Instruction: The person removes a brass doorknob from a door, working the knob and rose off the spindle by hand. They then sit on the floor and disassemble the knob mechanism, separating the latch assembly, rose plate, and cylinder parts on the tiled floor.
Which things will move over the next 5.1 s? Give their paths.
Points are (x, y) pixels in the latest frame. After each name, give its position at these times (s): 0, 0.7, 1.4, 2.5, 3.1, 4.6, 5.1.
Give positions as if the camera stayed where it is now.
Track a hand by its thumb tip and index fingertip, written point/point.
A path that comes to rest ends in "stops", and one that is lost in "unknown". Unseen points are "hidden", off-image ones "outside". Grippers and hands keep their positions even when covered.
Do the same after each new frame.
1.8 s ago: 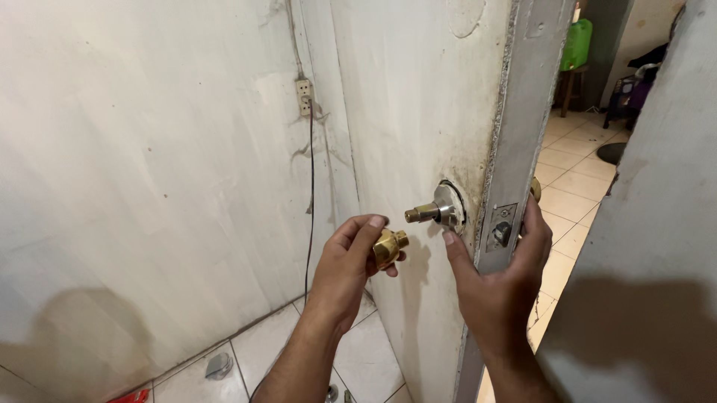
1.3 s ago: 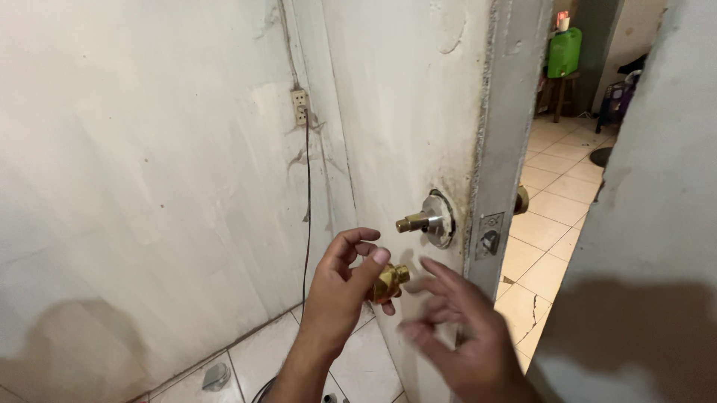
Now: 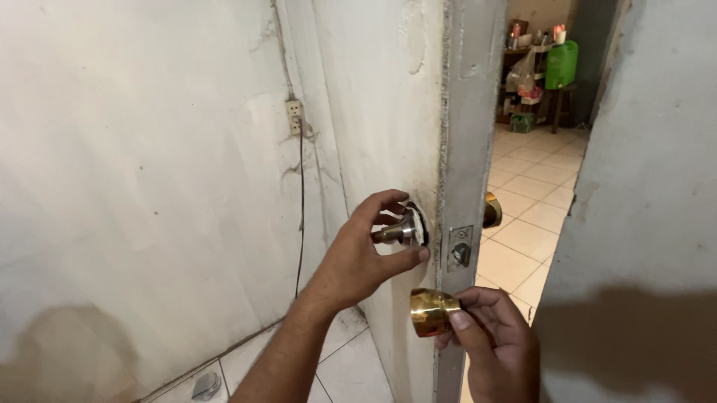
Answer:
brass doorknob: (431, 311) (447, 329) (474, 316) (458, 325) stops
silver rose plate: (413, 226) (405, 240) (412, 243) (399, 254) (398, 257) (401, 260) (404, 260)
left hand: (427, 254)/(407, 195) (420, 266)/(393, 210) (427, 274)/(405, 215) (410, 286)/(393, 229) (402, 288)/(389, 232) (413, 293)/(393, 233) (414, 284)/(395, 243)
right hand: (459, 314)/(455, 301) (478, 330)/(473, 315) (509, 311)/(487, 301) (495, 320)/(473, 307) (491, 320)/(471, 309) (492, 320)/(469, 311) (493, 322)/(470, 315)

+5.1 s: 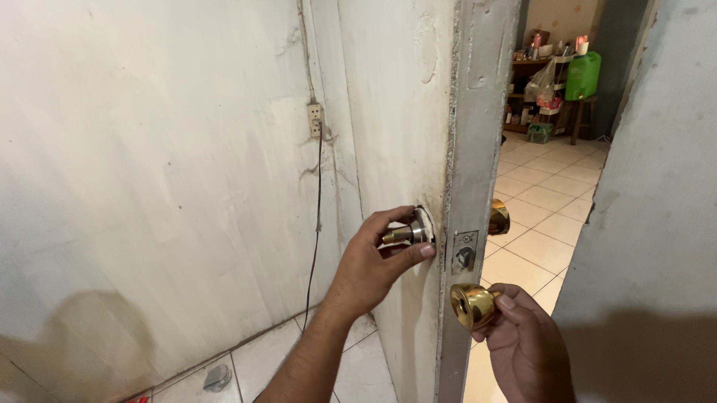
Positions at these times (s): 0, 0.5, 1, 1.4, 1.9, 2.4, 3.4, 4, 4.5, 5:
brass doorknob: (474, 306) (463, 308) (465, 303) (461, 303) (462, 305) (456, 306) (459, 301) (468, 295) (480, 287) (453, 297)
silver rose plate: (421, 228) (408, 232) (413, 229) (410, 232) (411, 233) (407, 236) (411, 233) (428, 227) (432, 217) (415, 222)
white and gray door: (435, 190) (435, 190) (435, 190) (435, 190) (435, 190) (435, 190) (435, 190) (429, 191) (428, 188) (415, 195)
left hand: (431, 249)/(414, 213) (414, 242)/(405, 214) (420, 236)/(407, 215) (417, 256)/(405, 212) (418, 258)/(408, 210) (414, 261)/(397, 213) (417, 260)/(408, 209) (435, 252)/(424, 205) (448, 238)/(420, 192) (428, 246)/(405, 207)
right hand: (509, 299)/(485, 292) (497, 301)/(477, 292) (499, 297)/(477, 289) (495, 298)/(473, 291) (495, 298)/(475, 292) (490, 299)/(467, 294) (491, 292)/(468, 289) (502, 287)/(481, 283) (506, 275)/(490, 275) (479, 286)/(465, 281)

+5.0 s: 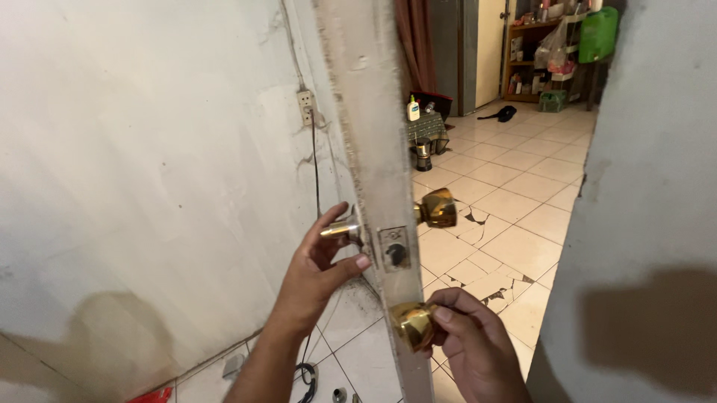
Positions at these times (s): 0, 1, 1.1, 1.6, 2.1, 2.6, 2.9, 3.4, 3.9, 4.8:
brass doorknob: (413, 326) (347, 348) (345, 351) (309, 342) (299, 337) (248, 348) (240, 345) (252, 354) (265, 359) (249, 378)
silver rose plate: (355, 228) (253, 251) (236, 252) (192, 280) (227, 339) (197, 362) (204, 361) (216, 368) (229, 381) (206, 400)
left hand: (368, 263)/(346, 207) (263, 281)/(257, 210) (247, 279)/(236, 209) (194, 290)/(199, 255) (221, 309)/(246, 314) (184, 338)/(217, 334) (219, 363)/(240, 327) (236, 373)/(251, 339) (236, 369)/(261, 350) outside/(230, 361)
right hand: (447, 312)/(431, 303) (372, 340)/(370, 325) (371, 342)/(368, 326) (330, 341)/(333, 328) (317, 341)/(323, 330) (262, 364)/(274, 344) (259, 360)/(273, 337) (264, 372)/(256, 369) (266, 379)/(260, 373) (288, 377)/(276, 381)

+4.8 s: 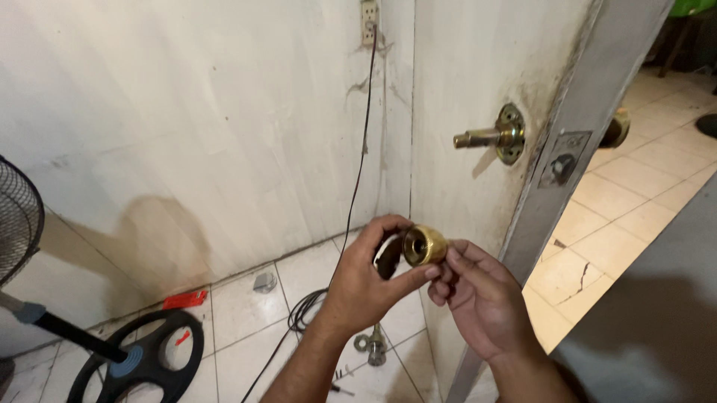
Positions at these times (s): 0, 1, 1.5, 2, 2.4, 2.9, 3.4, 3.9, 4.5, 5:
brass doorknob: (425, 245) (441, 210) (449, 187) (462, 177) (458, 178) (468, 192) (525, 242) (544, 244) (557, 246) (551, 248)
silver rose plate: (389, 256) (397, 231) (409, 214) (424, 208) (418, 209) (423, 223) (472, 268) (408, 244) (452, 127) (486, 117)
left hand: (434, 274)/(410, 225) (444, 231)/(429, 193) (457, 215)/(433, 169) (469, 209)/(445, 154) (464, 214)/(437, 156) (474, 226)/(449, 166) (540, 287)/(512, 211) (386, 195)/(416, 195) (483, 100)/(445, 97) (553, 141)/(491, 89)
right hand: (459, 252)/(443, 254) (524, 242)/(518, 231) (555, 237)/(590, 203) (575, 239)/(608, 204) (580, 247)/(608, 209) (573, 245)/(601, 210) (561, 270)/(559, 231) (592, 263)/(568, 246) (601, 262)/(576, 245) (595, 264)/(572, 250)

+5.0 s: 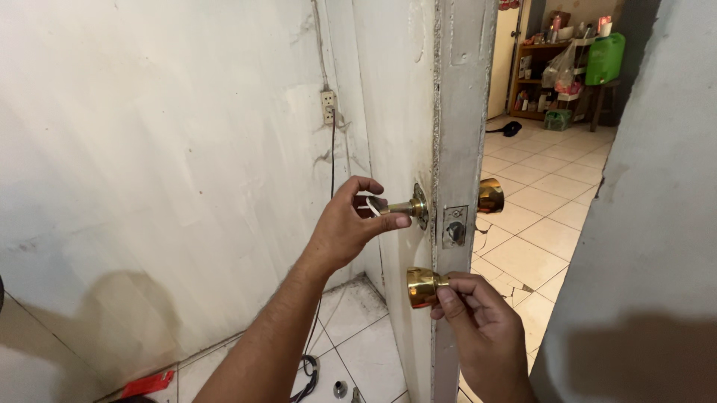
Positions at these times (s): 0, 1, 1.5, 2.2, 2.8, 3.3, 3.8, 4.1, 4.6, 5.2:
brass doorknob: (423, 287) (431, 288) (437, 287) (443, 287) (439, 286) (429, 289) stops
silver rose plate: (375, 208) (398, 211) (416, 207) stops
left hand: (408, 222)/(381, 190) (390, 227)/(395, 190) (412, 224)/(411, 188) (425, 233)/(412, 187) (422, 228)/(410, 184) (419, 230)/(407, 184) (416, 229)/(408, 179) (419, 229)/(405, 176) (419, 228)/(407, 188) (418, 228)/(408, 183)
right hand: (446, 294)/(438, 287) (452, 296)/(446, 285) (460, 292)/(449, 284) (466, 293)/(456, 284) (463, 290)/(453, 281) (452, 289)/(441, 286) (456, 288)/(445, 284) stops

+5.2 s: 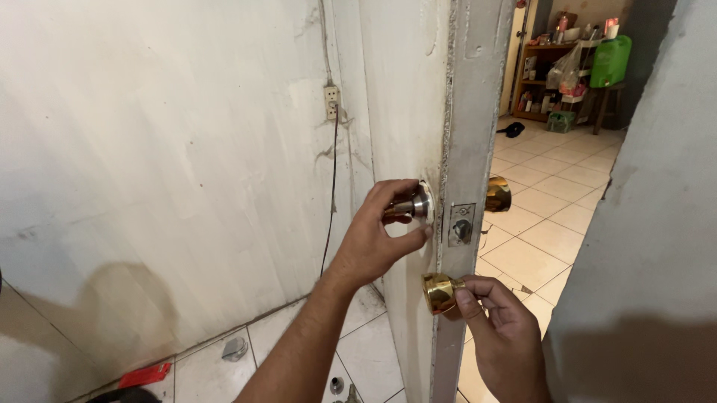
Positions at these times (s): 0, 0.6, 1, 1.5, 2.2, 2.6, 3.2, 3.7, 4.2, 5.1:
brass doorknob: (439, 292) (438, 291) (435, 293) (432, 294) (420, 299) (437, 300) (452, 300) (360, 255) (365, 219) (390, 214)
left hand: (426, 230)/(416, 185) (424, 228)/(418, 180) (424, 229)/(415, 184) (430, 227)/(421, 189) (422, 229)/(412, 196) (426, 236)/(401, 181) (410, 290)/(412, 274) (367, 271)/(359, 240) (369, 231)/(360, 202) (400, 233)/(386, 192)
right hand: (464, 292)/(452, 286) (460, 292)/(450, 286) (456, 292)/(445, 291) (455, 293)/(446, 294) (439, 297)/(433, 301) (460, 300)/(450, 296) (477, 304)/(469, 295) (452, 302)/(452, 287) (454, 303)/(454, 287) (460, 304)/(458, 290)

